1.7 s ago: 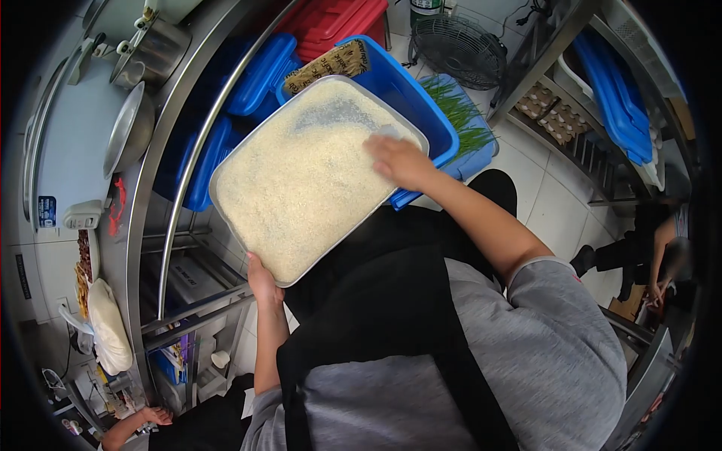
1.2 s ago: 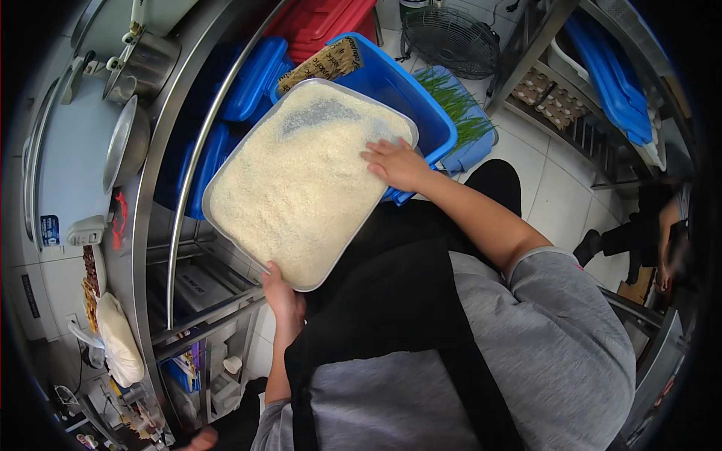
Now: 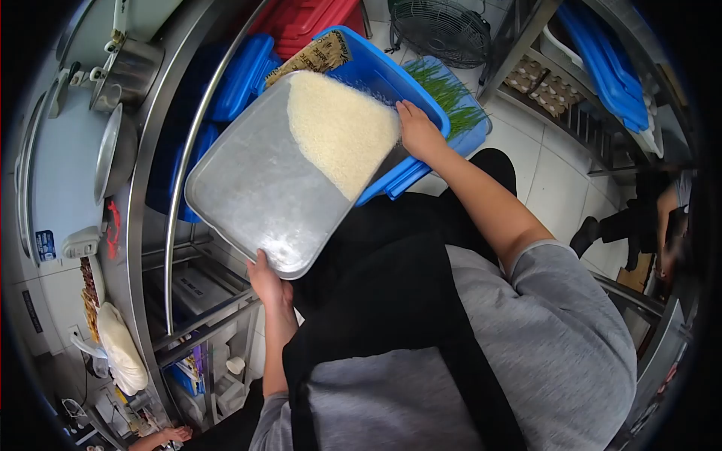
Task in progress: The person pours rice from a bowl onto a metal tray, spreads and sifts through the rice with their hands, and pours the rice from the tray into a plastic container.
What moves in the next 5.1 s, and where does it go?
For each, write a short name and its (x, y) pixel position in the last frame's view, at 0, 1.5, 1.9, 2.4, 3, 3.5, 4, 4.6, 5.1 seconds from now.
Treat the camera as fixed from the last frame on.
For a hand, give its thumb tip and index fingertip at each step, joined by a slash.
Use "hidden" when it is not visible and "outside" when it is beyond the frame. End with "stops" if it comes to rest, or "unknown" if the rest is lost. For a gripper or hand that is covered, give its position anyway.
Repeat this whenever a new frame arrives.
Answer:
rectangular metal tray: (291, 173) (287, 174) (288, 177) (283, 175) (279, 178) (284, 172) (289, 165) (324, 139) (332, 106)
left hand: (260, 250)/(257, 241) (269, 257)/(256, 241) (272, 266)/(257, 249) (270, 267)/(257, 248) (268, 266)/(254, 247) (268, 264)/(250, 246) (271, 256)/(259, 240) (293, 239)/(285, 226) (273, 190)/(269, 187)
right hand: (405, 123)/(400, 103) (354, 170)/(352, 142) (340, 187)/(337, 159) (347, 187)/(345, 163) (349, 186)/(347, 169) (348, 184)/(348, 170) (348, 184)/(352, 172) (372, 191)/(368, 179) (383, 137)/(382, 128)

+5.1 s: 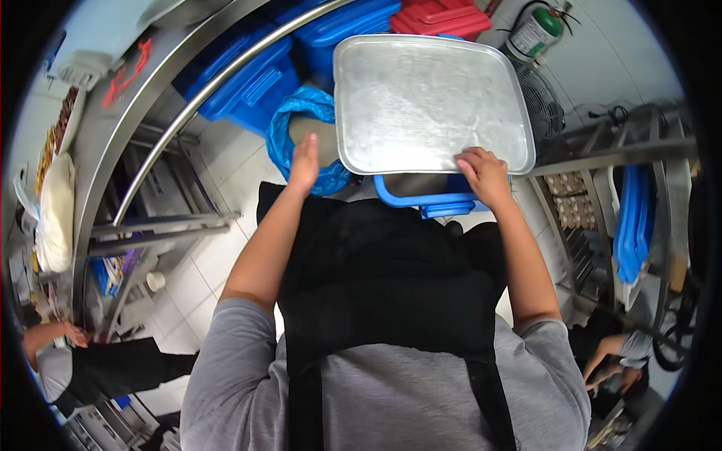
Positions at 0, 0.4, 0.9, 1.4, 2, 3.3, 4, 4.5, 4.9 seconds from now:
round steel bowl: (180, 9) (180, 9) (180, 9) (206, 100) hidden (308, 148) (306, 151) (290, 154) (266, 148)
left hand: (316, 139)/(310, 133) (306, 136)/(304, 135) (125, 23)/(160, 27) (188, 137)/(194, 128) (310, 144)/(309, 139) (297, 157)/(298, 153) (292, 166)/(294, 164) (278, 172)/(281, 169) (254, 172)/(259, 164)
right hand: (457, 164)/(458, 156) (438, 116)/(441, 92) stops

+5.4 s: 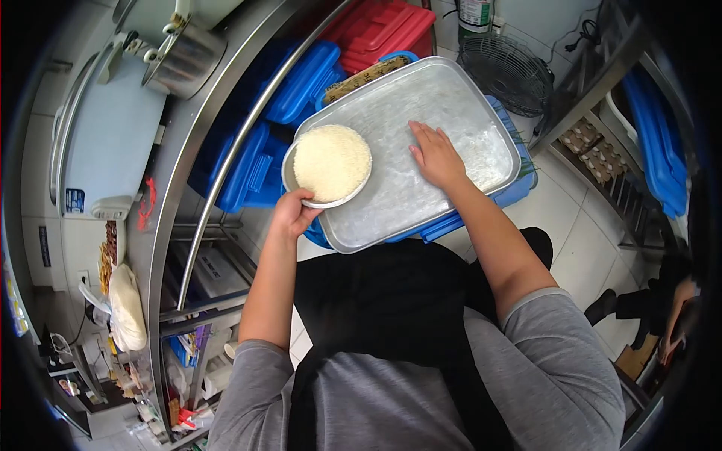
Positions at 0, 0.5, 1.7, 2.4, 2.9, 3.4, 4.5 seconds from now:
round steel bowl: (326, 167) (353, 131) (123, 235) (143, 222) stops
left hand: (310, 192)/(315, 184) (327, 149)/(318, 113) (126, 252)/(133, 236) (175, 238)/(179, 230) (321, 200)/(303, 190) (329, 214)/(315, 199) (329, 211)/(314, 197)
right hand: (412, 147)/(411, 124) (419, 138)/(423, 118) (421, 135)/(422, 116) (365, 209)/(347, 194) (393, 141)/(382, 125) (336, 158)/(329, 136) (383, 142)/(382, 116)

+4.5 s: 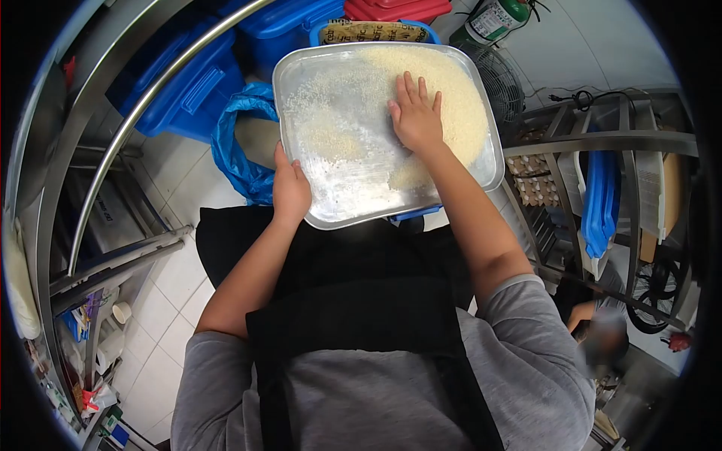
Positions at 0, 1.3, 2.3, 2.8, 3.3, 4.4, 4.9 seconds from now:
right hand: (386, 103)/(394, 76) (323, 173)/(322, 138) (365, 153)/(367, 120) unknown

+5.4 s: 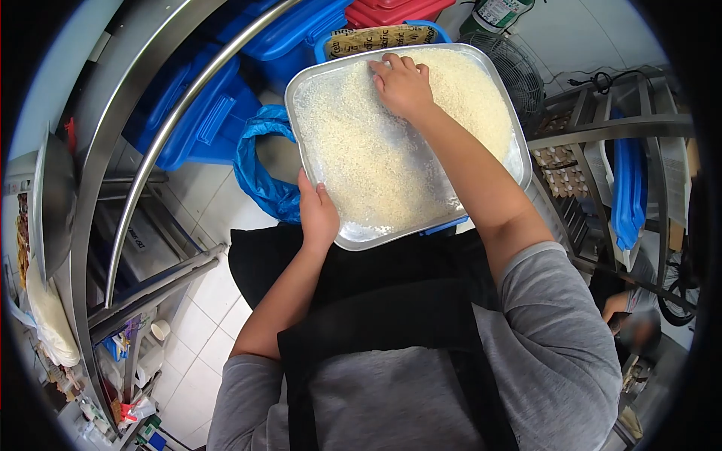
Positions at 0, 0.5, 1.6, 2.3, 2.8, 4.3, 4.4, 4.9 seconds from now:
right hand: (377, 78)/(373, 63) (384, 79)/(374, 64) (380, 74)/(374, 67) (370, 69)/(371, 62) (149, 36)/(146, 33) (430, 115)/(440, 86) (434, 122)/(444, 92) (460, 142)/(468, 111)

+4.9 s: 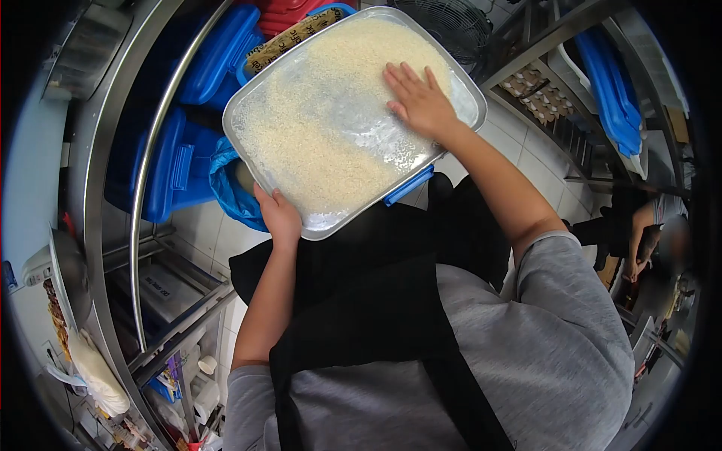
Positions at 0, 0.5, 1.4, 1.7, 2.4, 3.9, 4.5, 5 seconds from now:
right hand: (390, 102)/(384, 69) (376, 81)/(371, 51) (317, 83)/(309, 59) (317, 76)/(312, 53) (324, 99)/(314, 76) (406, 97)/(403, 69) unknown

